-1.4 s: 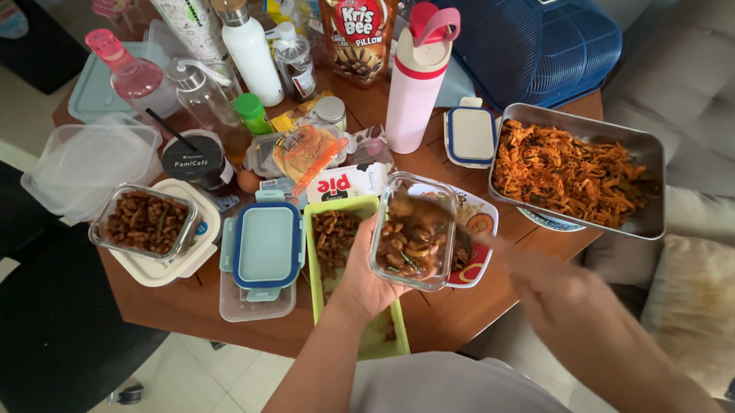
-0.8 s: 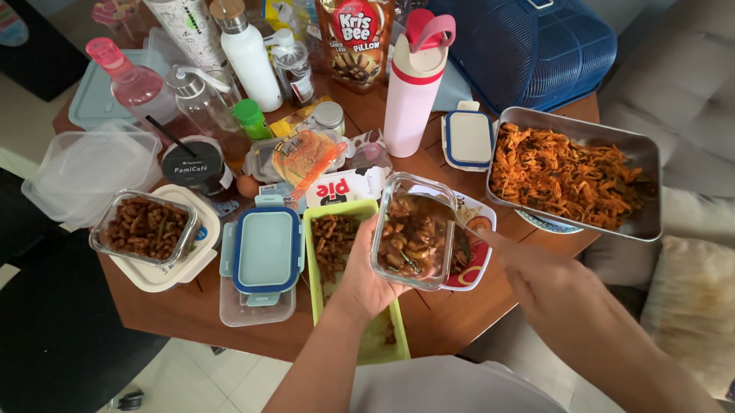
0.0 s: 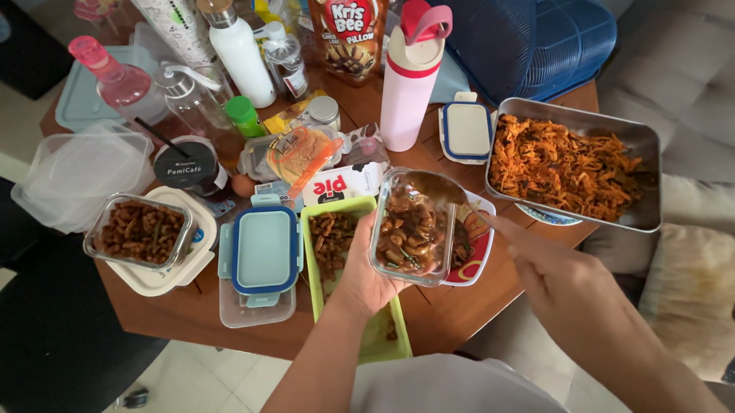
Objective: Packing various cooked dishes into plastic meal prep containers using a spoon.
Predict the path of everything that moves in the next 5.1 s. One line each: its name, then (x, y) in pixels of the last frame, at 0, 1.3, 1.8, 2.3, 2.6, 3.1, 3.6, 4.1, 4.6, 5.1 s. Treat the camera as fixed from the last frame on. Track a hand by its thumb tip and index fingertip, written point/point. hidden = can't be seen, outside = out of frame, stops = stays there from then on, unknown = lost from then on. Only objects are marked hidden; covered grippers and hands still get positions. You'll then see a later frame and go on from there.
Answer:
rectangular glass container of saucy stew: (413, 227) (406, 230) (405, 218) (396, 216) (390, 208) (381, 197) (389, 205) (383, 205) (369, 207) (372, 208)
metal serving spoon: (465, 204) (476, 223) (472, 224) (467, 234) (469, 232) (455, 230) (466, 219) (464, 232) (466, 241) (465, 242)
left hand: (377, 211)/(415, 207) (369, 212)/(409, 209) (366, 199)/(406, 197) (361, 195)/(400, 197) (350, 188)/(399, 191) (341, 182)/(385, 179) (353, 187)/(393, 186) (345, 189)/(389, 186) (333, 189)/(374, 188) (335, 192)/(377, 190)
right hand: (515, 263)/(491, 212) (499, 247)/(488, 226) (493, 244)/(483, 225) (483, 254)/(477, 239) (489, 255)/(480, 239) (474, 254)/(467, 236) (492, 247)/(481, 225) (490, 245)/(480, 234) (500, 262)/(484, 249) (495, 262)/(480, 250)

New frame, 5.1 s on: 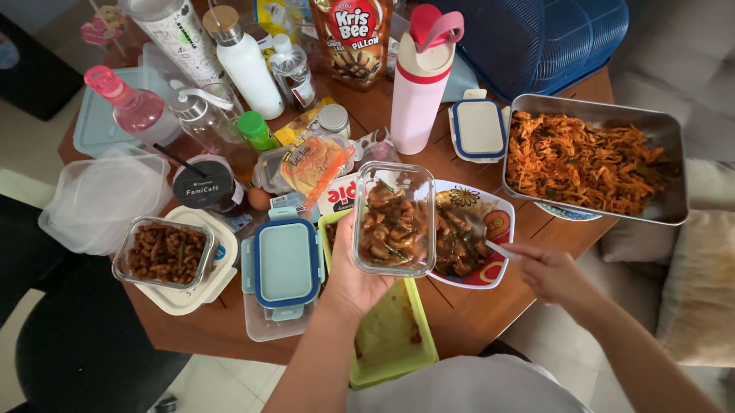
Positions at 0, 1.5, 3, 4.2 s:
rectangular glass container of saucy stew: (394, 219) (408, 222) (420, 226) (407, 228)
metal serving spoon: (487, 242) (518, 195) (489, 189) (501, 231)
left hand: (356, 206)/(397, 200) (371, 209)/(404, 201) (382, 209)/(421, 205) (369, 214)/(408, 209)
right hand: (519, 261)/(502, 249) (588, 237)/(557, 216) (548, 249)/(532, 212) (532, 263)/(515, 238)

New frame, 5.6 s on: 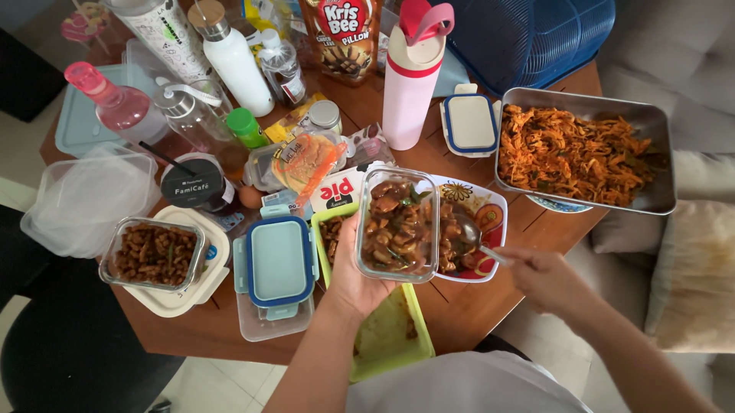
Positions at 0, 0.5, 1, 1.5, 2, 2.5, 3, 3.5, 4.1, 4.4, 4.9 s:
rectangular glass container of saucy stew: (397, 224) (400, 223) (410, 218) (425, 221) (417, 222) (396, 222) (390, 227) (394, 228) (389, 226) stops
metal serving spoon: (480, 245) (475, 240) (505, 212) (459, 222) (466, 209) (524, 204) (471, 216) (496, 235) (478, 243) (469, 241) (473, 247)
left hand: (360, 212)/(399, 207) (362, 210)/(401, 206) (370, 204)/(404, 199) (389, 206)/(428, 202) (381, 206)/(419, 202) (362, 210)/(394, 200) (353, 217)/(393, 209) (355, 217)/(395, 209) (351, 216)/(389, 207) stops
right hand: (514, 267)/(494, 253) (514, 265)/(492, 250) (562, 247)/(537, 231) (500, 268)/(485, 227) (520, 275)/(498, 220) (559, 240)/(546, 219) (504, 252)/(485, 225) (518, 256)/(506, 237) (505, 260)/(491, 250) (495, 256)/(482, 247) (508, 265)/(489, 256)

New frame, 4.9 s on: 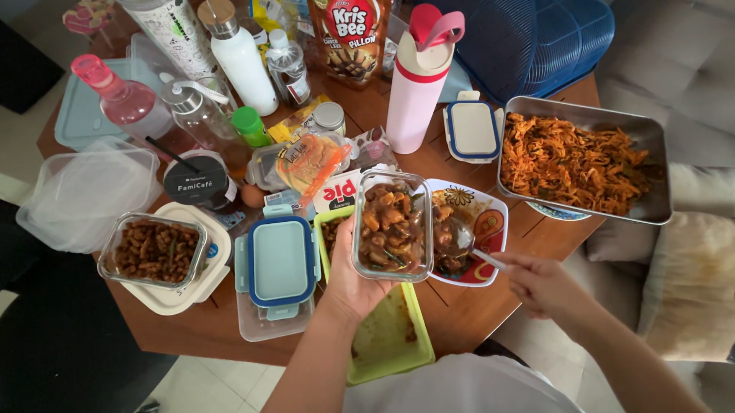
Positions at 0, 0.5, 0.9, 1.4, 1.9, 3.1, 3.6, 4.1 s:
rectangular glass container of saucy stew: (393, 226) (393, 227) (394, 227) (415, 231) (416, 233) (398, 229) stops
metal serving spoon: (473, 250) (466, 250) (491, 240) (469, 235) (476, 219) (501, 228) (460, 220) (476, 215)
left hand: (357, 214)/(393, 207) (355, 216)/(393, 209) (358, 217)/(395, 210) (379, 215)/(415, 210) (380, 215)/(418, 212) (364, 214)/(399, 207) (361, 217)/(403, 210) (362, 218)/(401, 213)
right hand: (508, 269)/(489, 260) (496, 265)/(482, 255) (536, 263)/(515, 252) (526, 267)/(508, 244) (537, 288)/(507, 236) (531, 250)/(519, 232) (496, 263)/(469, 225) (513, 253)/(487, 221)

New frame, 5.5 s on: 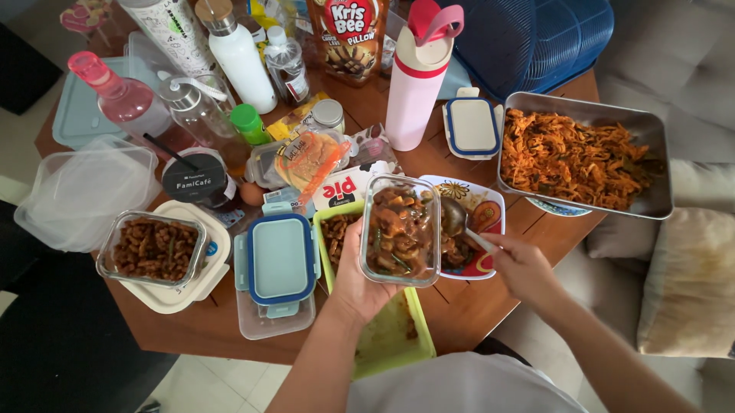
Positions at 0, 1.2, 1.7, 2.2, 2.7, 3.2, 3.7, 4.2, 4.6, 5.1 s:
rectangular glass container of saucy stew: (401, 231) (421, 208) (417, 206) (414, 210) (425, 221) (422, 222) (411, 216) (416, 220) (396, 234) (362, 269)
metal serving spoon: (466, 232) (471, 229) (479, 210) (474, 213) (470, 209) (467, 214) (454, 248) (488, 210) (509, 228) (487, 240)
left hand: (364, 218)/(403, 215) (380, 197)/(416, 192) (380, 198)/(411, 190) (373, 199)/(415, 191) (384, 207)/(427, 205) (380, 207)/(423, 204) (368, 203)/(412, 198) (373, 206)/(415, 202) (351, 222)/(393, 211) (313, 261)/(363, 249)
right hand: (494, 251)/(481, 239) (532, 274)/(514, 244) (550, 287)/(523, 234) (556, 293)/(531, 244) (538, 276)/(512, 230) (547, 288)/(519, 235) (542, 314)/(521, 276) (556, 264)/(536, 225) (548, 263)/(533, 244) (512, 259)/(513, 258)

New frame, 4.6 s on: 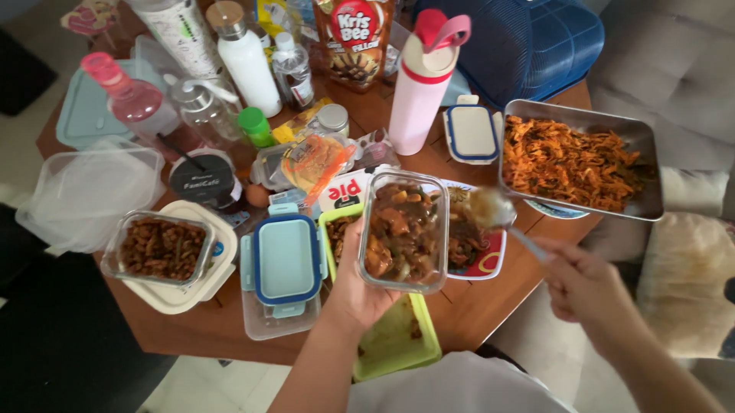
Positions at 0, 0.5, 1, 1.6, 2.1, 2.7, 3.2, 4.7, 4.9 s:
rectangular glass container of saucy stew: (404, 232) (372, 265) (356, 269) (331, 311) (241, 330) (128, 323) outside (66, 245) (79, 243)
metal serving spoon: (511, 228) (488, 241) (483, 237) stops
light blue snap lid with dark blue rim: (286, 258) (286, 258) (286, 258) (286, 258) (286, 258) (286, 258) (286, 258) (284, 272) (258, 276)
left hand: (361, 220)/(401, 210) (325, 257)/(373, 246) (304, 270)/(351, 250) (277, 324)/(325, 286) (181, 355)/(236, 302) (55, 341)/(120, 304) outside/(10, 314) outside/(75, 213) (10, 241)/(86, 212)
right hand: (550, 261)/(535, 243) (513, 260)/(514, 259) (520, 254)/(545, 232) (499, 245)/(518, 239) (441, 244)/(449, 228) (283, 321)/(275, 289) (211, 261)/(216, 216) (269, 331)/(289, 301) (230, 281)/(264, 241)

